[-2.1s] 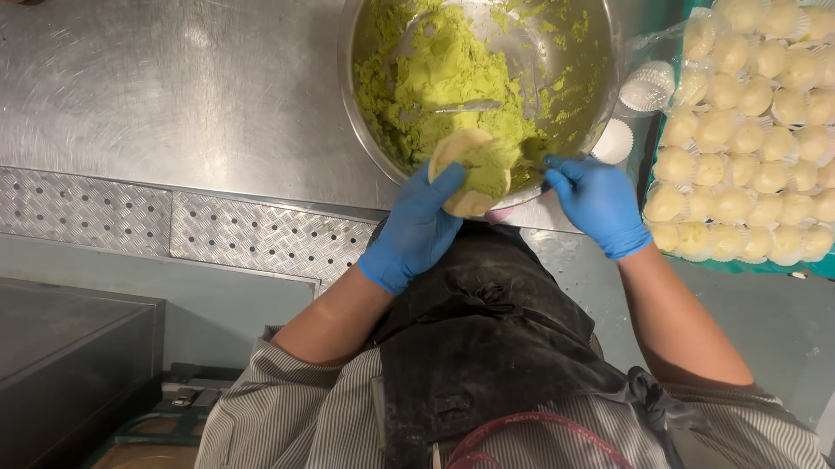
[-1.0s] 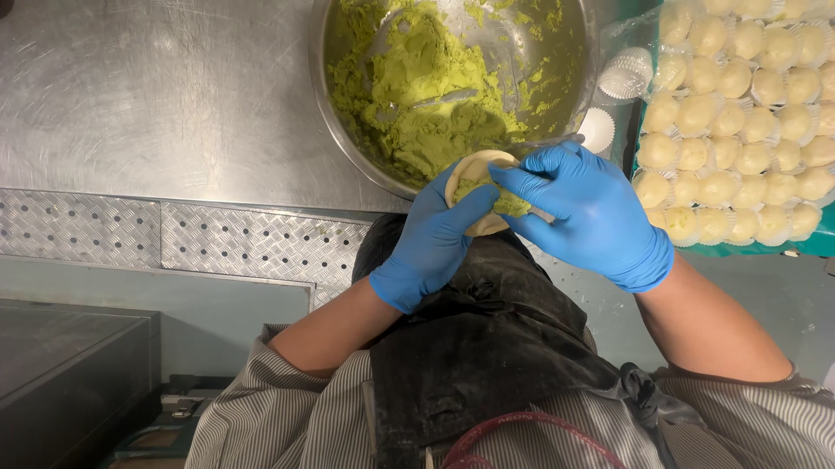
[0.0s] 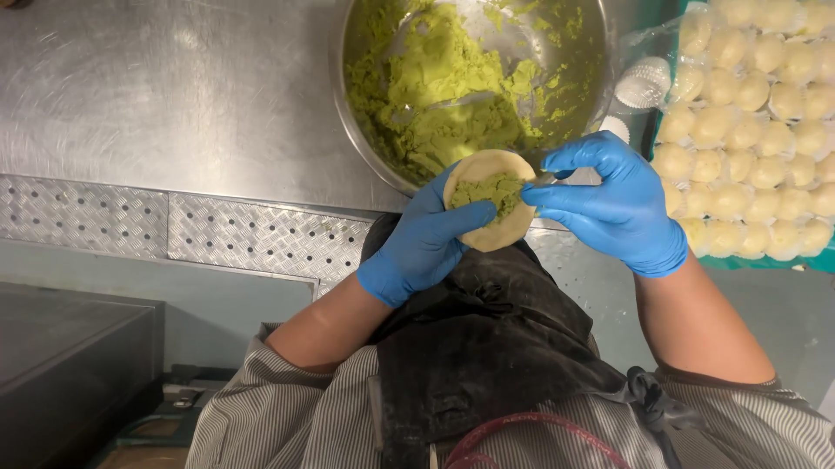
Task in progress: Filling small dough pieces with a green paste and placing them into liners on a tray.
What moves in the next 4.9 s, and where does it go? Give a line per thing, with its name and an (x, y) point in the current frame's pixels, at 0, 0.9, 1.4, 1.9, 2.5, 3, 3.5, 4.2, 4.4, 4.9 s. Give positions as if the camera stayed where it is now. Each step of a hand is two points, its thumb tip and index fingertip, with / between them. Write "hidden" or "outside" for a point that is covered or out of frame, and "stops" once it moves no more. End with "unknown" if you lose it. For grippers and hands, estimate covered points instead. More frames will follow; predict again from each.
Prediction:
pale dough piece with green filling: (489, 199) (685, 235) (729, 257) (743, 285) (739, 276) (750, 284) (744, 306) (742, 286) (736, 273) (751, 291)
left hand: (484, 211)/(498, 162) (704, 260)/(705, 208) (753, 269)/(738, 215) (784, 302)/(791, 252) (798, 279)/(813, 249) (809, 305)/(805, 258) (802, 300)/(803, 251) (786, 283)/(802, 254) (769, 276)/(801, 250) (789, 290)/(813, 264)
right hand: (536, 204)/(532, 193) (725, 261)/(745, 254) (767, 259)/(777, 251) (743, 295)/(771, 271) (754, 282)/(762, 286) (761, 280)/(770, 271) (749, 306)/(768, 285) (741, 284)/(758, 270) (738, 281)/(754, 280) (739, 311)/(764, 300)

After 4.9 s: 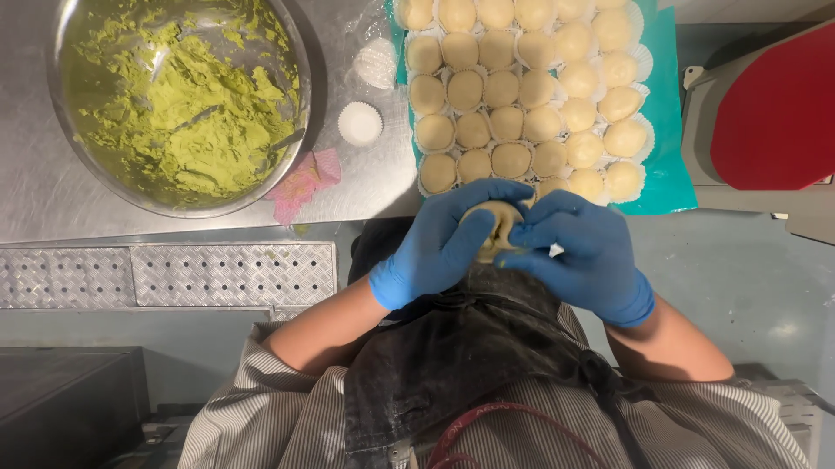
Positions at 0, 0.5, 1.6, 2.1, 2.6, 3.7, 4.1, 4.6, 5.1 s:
pale dough piece with green filling: (493, 229) (491, 265) (552, 234) (625, 232) (617, 241) (549, 177) (517, 171) (509, 41) outside
white paper liner: hidden hidden hidden (373, 124) (402, 123) (500, 166) (513, 160) (506, 43) outside
left hand: (491, 219)/(525, 190) (481, 201)/(547, 186) (465, 158)/(489, 136) (383, 142)/(377, 142) (424, 158)/(423, 154) (492, 153)/(516, 127) (508, 124)/(515, 131) (414, 98)/(440, 81) (373, 116)/(403, 108)
right hand: (506, 251)/(524, 236) (496, 290)/(513, 248) (584, 178)/(567, 211) (645, 174)/(630, 215) (700, 196)/(631, 211) (579, 166)/(562, 132) (533, 161)/(534, 129) (488, 53)/(504, 15) outside

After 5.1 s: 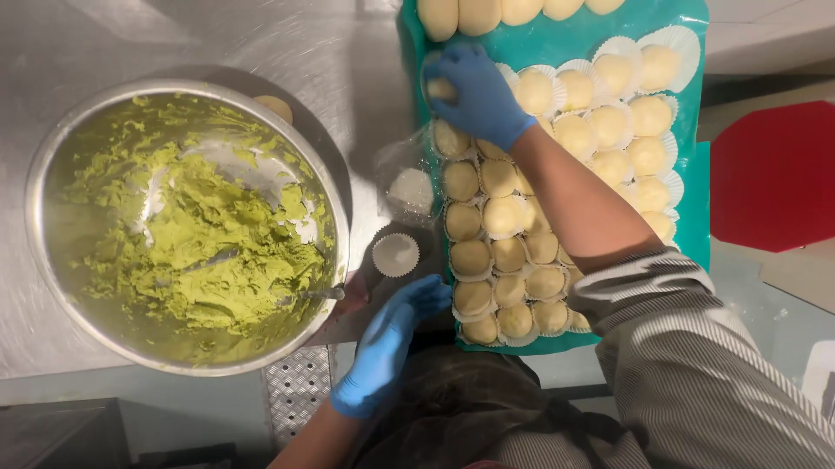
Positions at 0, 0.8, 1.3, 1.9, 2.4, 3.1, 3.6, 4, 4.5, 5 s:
pale dough piece with green filling: (604, 4) hidden hidden (712, 39) outside outside outside outside outside outside
left hand: (412, 310)/(437, 281) (540, 121)/(531, 68) (534, 198)/(553, 161) (474, 354)/(479, 322) (489, 444)/(496, 407) outside/(496, 438) outside outside outside outside
right hand: (434, 101)/(427, 77) (613, 69)/(635, 29) unknown

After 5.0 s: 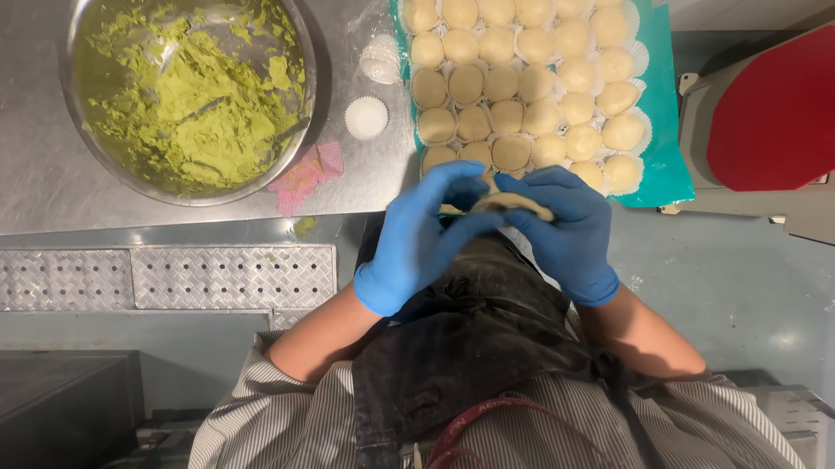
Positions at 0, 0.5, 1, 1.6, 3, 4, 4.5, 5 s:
pale dough piece with green filling: (510, 206) (481, 203) (327, 223) (199, 211) (268, 167) (219, 211) (190, 217) (270, 158)
left hand: (499, 218)/(488, 175) (475, 224)/(457, 184) (318, 250)/(346, 189) (154, 209)/(199, 189) (249, 165)/(286, 134) (166, 217)/(199, 183) (137, 219)/(182, 185) (229, 143)/(273, 120)
right hand: (506, 212)/(511, 191) (493, 192)/(494, 184) (353, 214)/(348, 199) (335, 78)/(329, 63) (330, 190)/(302, 145) (374, 81)/(381, 78) (369, 88)/(363, 79) (303, 163)/(298, 152)

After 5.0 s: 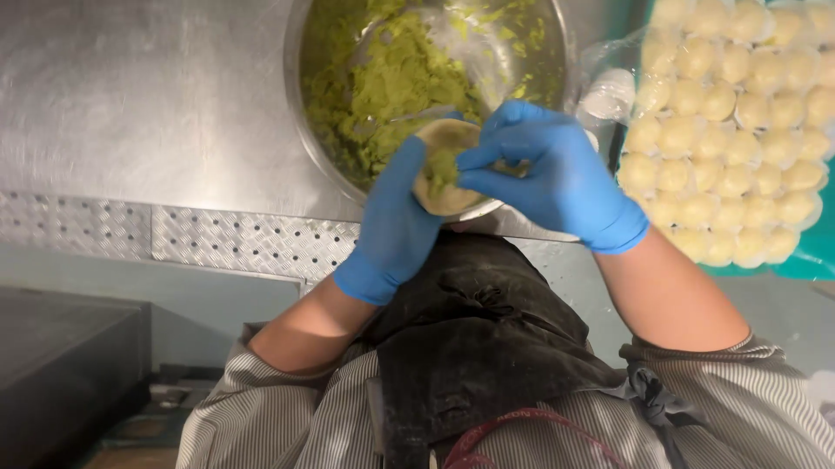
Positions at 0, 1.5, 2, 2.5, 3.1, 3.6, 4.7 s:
pale dough piece with green filling: (451, 168) (677, 217) (692, 251) (687, 255) (695, 244) (678, 215) (700, 249)
left hand: (420, 145)/(460, 128) (725, 211)/(729, 182) (725, 247)/(721, 197) (691, 263)/(725, 240) (715, 234)/(743, 219) (716, 205)/(742, 185) (732, 238)/(761, 198)
right hand: (467, 175)/(469, 163) (708, 201)/(721, 190) (695, 253)/(713, 217) (680, 272)/(709, 222) (699, 253)/(726, 238) (687, 227)/(702, 213) (691, 266)/(711, 248)

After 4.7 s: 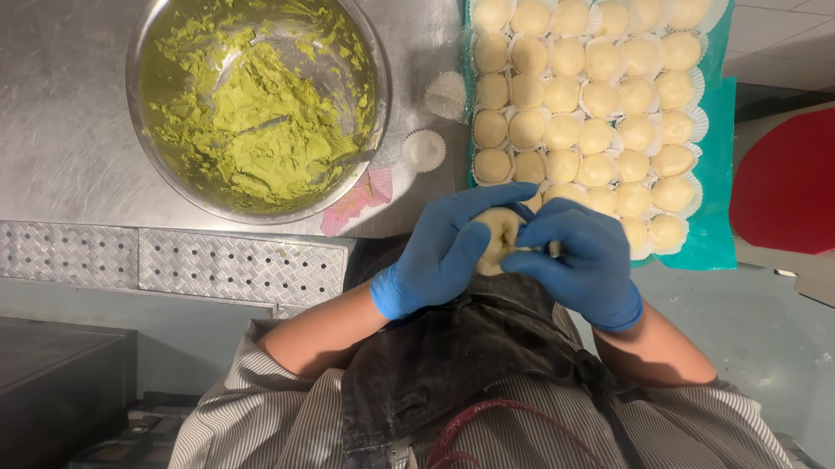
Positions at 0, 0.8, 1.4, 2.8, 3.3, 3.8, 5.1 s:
pale dough piece with green filling: (498, 240) (476, 256) (481, 254) (614, 226) (592, 222) (564, 218) outside
white paper liner: (423, 150) (423, 150) (423, 150) (423, 142) (512, 203) (516, 176) outside
left hand: (488, 228)/(528, 187) (452, 169)/(531, 189) (436, 160)/(547, 176) (438, 165)/(425, 159) (522, 234)/(504, 173) (489, 170)/(500, 134) (534, 59)/(531, 27)
right hand: (510, 257)/(532, 238) (481, 265)/(492, 249) (462, 282)/(492, 248) (661, 190)/(604, 182) (526, 206)/(529, 215) (568, 208)/(554, 173) outside

